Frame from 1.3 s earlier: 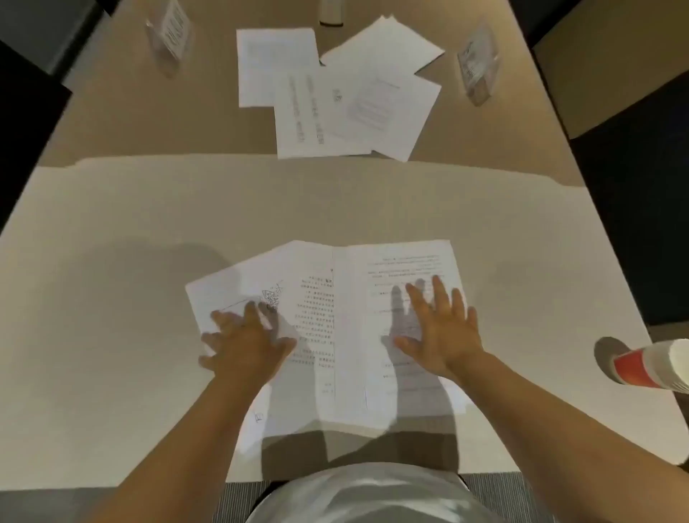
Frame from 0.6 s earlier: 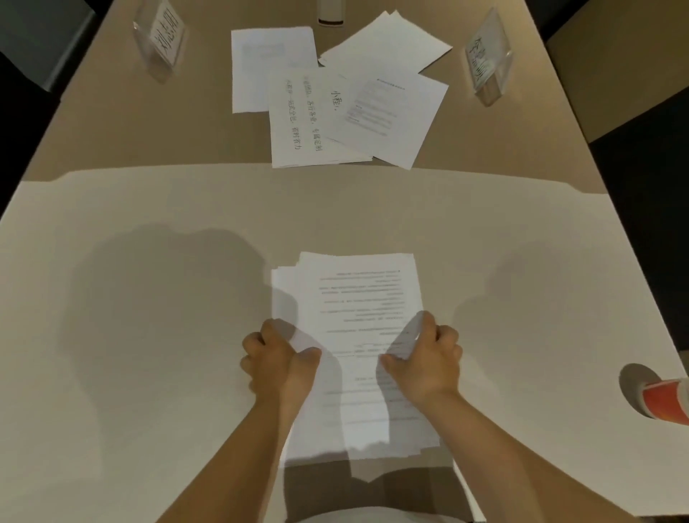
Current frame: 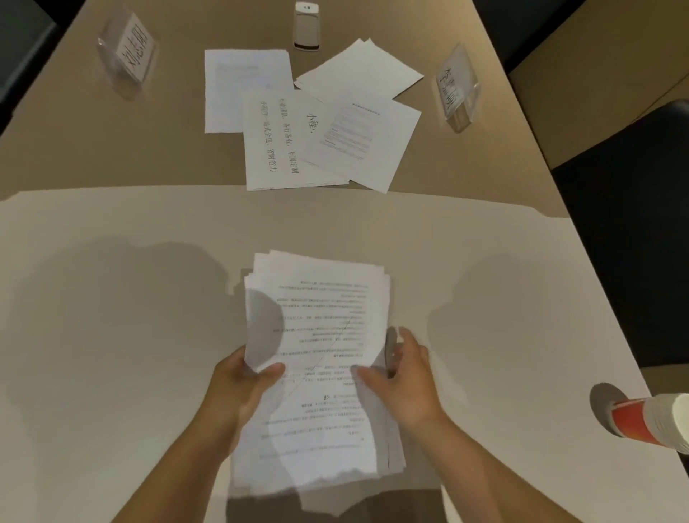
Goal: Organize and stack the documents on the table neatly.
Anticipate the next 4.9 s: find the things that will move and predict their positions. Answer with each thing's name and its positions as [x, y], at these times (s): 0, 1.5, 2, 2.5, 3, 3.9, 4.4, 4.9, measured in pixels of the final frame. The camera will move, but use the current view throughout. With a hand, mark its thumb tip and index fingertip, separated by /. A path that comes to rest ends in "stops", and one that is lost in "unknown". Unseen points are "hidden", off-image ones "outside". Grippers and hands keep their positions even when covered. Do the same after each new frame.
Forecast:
stack of printed documents: [318, 369] [366, 240] [368, 209] [349, 212] [344, 253] [327, 254] [329, 246] [450, 296]
paper with large Chinese characters: [285, 140] [285, 140] [280, 148] [279, 180] [275, 183] hidden hidden hidden
printed paper with heading: [362, 138] [362, 138] [362, 138] [381, 146] [383, 185] hidden hidden hidden
left hand: [284, 369]/[286, 345] [285, 188]/[286, 176] [281, 195]/[279, 187] [261, 207]/[265, 193] [275, 244]/[263, 230] [279, 253]/[271, 223] [283, 230]/[279, 220] [387, 271]/[395, 232]
right hand: [354, 365]/[390, 325] [392, 236]/[386, 233] [386, 204]/[379, 203] [366, 194]/[359, 178] [366, 242]/[367, 233] [347, 234]/[356, 224] [363, 250]/[356, 230] [524, 313]/[528, 272]

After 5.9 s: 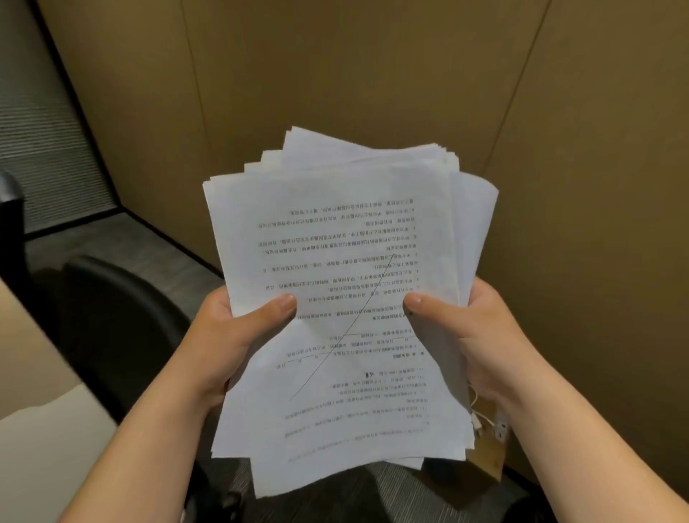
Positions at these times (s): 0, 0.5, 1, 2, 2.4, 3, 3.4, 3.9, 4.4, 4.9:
stack of printed documents: [347, 313] [292, 175] [132, 122] outside outside outside outside outside outside outside
left hand: [296, 304]/[299, 276] [263, 172]/[265, 163] [105, 126]/[106, 113] outside outside outside outside outside outside outside
right hand: [412, 299]/[404, 271] [324, 165]/[318, 156] [155, 112]/[142, 106] outside outside outside outside outside outside outside

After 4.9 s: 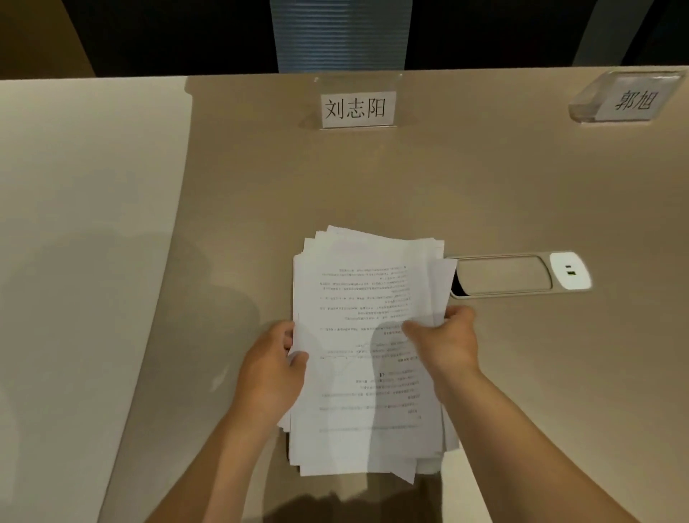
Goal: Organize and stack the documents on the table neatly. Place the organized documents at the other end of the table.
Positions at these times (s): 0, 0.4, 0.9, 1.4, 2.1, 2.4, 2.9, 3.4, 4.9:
stack of printed documents: [366, 354] [361, 336] [380, 296] [389, 319] [385, 287] [388, 294] [382, 316] [372, 305] hidden
left hand: [300, 350]/[297, 327] [308, 337]/[286, 302] [316, 331]/[301, 299] [319, 328]/[286, 275] [311, 261]/[329, 256] [279, 295]/[223, 206] [295, 334]/[274, 288] [291, 326]/[292, 306] unknown
right hand: [404, 324]/[426, 314] [412, 343]/[403, 319] [444, 337]/[450, 295] [457, 328]/[486, 259] [445, 252]/[443, 178] [481, 272]/[486, 258] [482, 330]/[477, 293] [454, 314]/[451, 296] unknown

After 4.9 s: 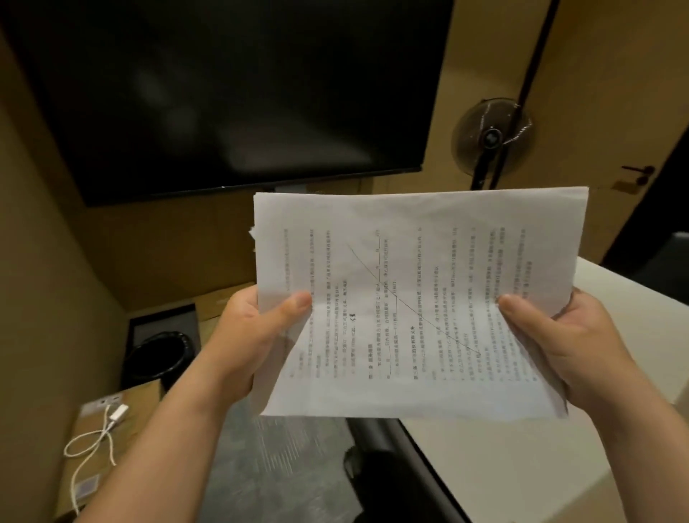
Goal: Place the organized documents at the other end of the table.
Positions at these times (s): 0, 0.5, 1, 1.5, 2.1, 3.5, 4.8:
stack of printed documents: [415, 304] [312, 205] [371, 182] [433, 191] [535, 219] [577, 262] [586, 268]
left hand: [309, 295]/[319, 283] [261, 200]/[269, 196] [342, 173]/[348, 172] [417, 177]/[421, 177] [518, 206]/[524, 206] [560, 244]/[564, 247] [512, 279]/[514, 284]
right hand: [504, 298]/[498, 284] [367, 209]/[370, 206] [407, 185]/[411, 179] [457, 196]/[460, 193] [539, 229]/[544, 234] [573, 272]/[579, 273] [499, 282]/[504, 289]

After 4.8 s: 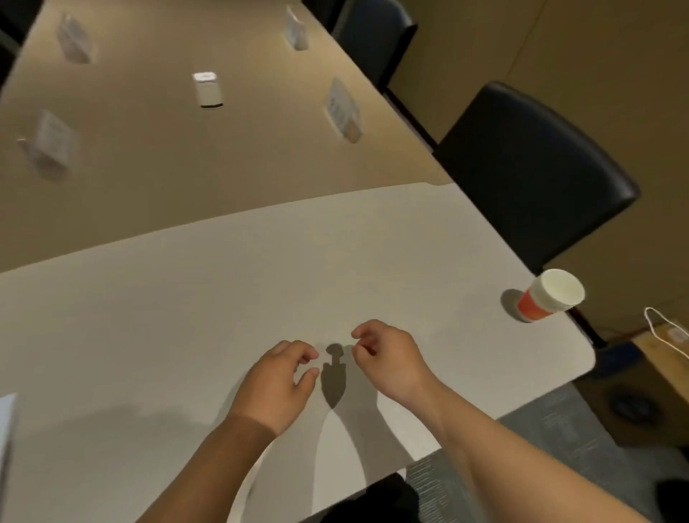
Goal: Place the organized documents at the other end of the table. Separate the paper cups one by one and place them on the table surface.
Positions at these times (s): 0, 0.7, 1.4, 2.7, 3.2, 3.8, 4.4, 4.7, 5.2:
stack of red and white paper cups: [548, 295] [548, 296] outside outside outside outside outside outside outside
red and white paper cup: hidden hidden hidden hidden hidden [426, 67] [384, 130] stops
left hand: [314, 364]/[317, 353] [449, 317]/[448, 300] [667, 296]/[648, 243] outside outside [441, 61]/[425, 41] [395, 117]/[373, 115] [407, 4]/[376, 3] [375, 15]/outside
right hand: [360, 347]/[351, 338] [532, 311]/[523, 285] [666, 261]/[664, 247] outside outside outside [395, 15]/[402, 6] [393, 1]/outside outside

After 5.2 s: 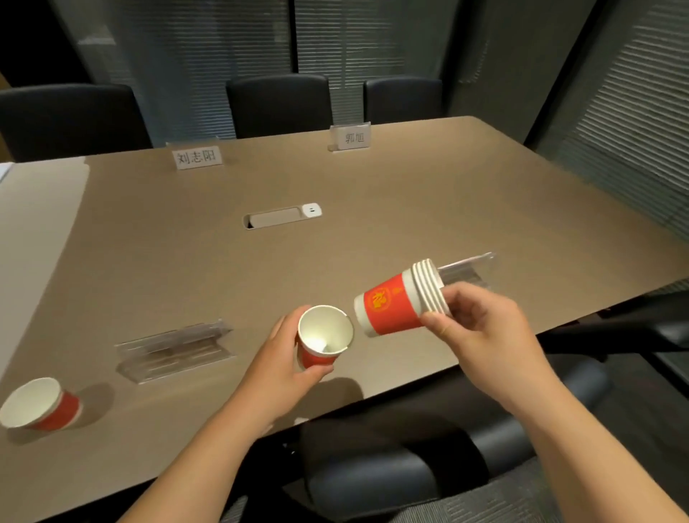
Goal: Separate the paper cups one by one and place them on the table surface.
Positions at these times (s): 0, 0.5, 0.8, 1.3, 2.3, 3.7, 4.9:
stack of red and white paper cups: [401, 300] [459, 270] [492, 267] [650, 274] outside outside [569, 53]
red and white paper cup: [324, 336] [365, 303] [370, 308] [566, 293] hidden hidden hidden
left hand: [328, 370]/[320, 314] [373, 327]/[351, 298] [376, 341]/[332, 292] [674, 304]/[626, 255] [554, 287]/[523, 258] outside [575, 56]/[567, 47]
right hand: [420, 318]/[419, 315] [476, 283]/[475, 278] [506, 280]/[507, 274] [674, 288]/[681, 285] outside outside [573, 54]/[573, 54]

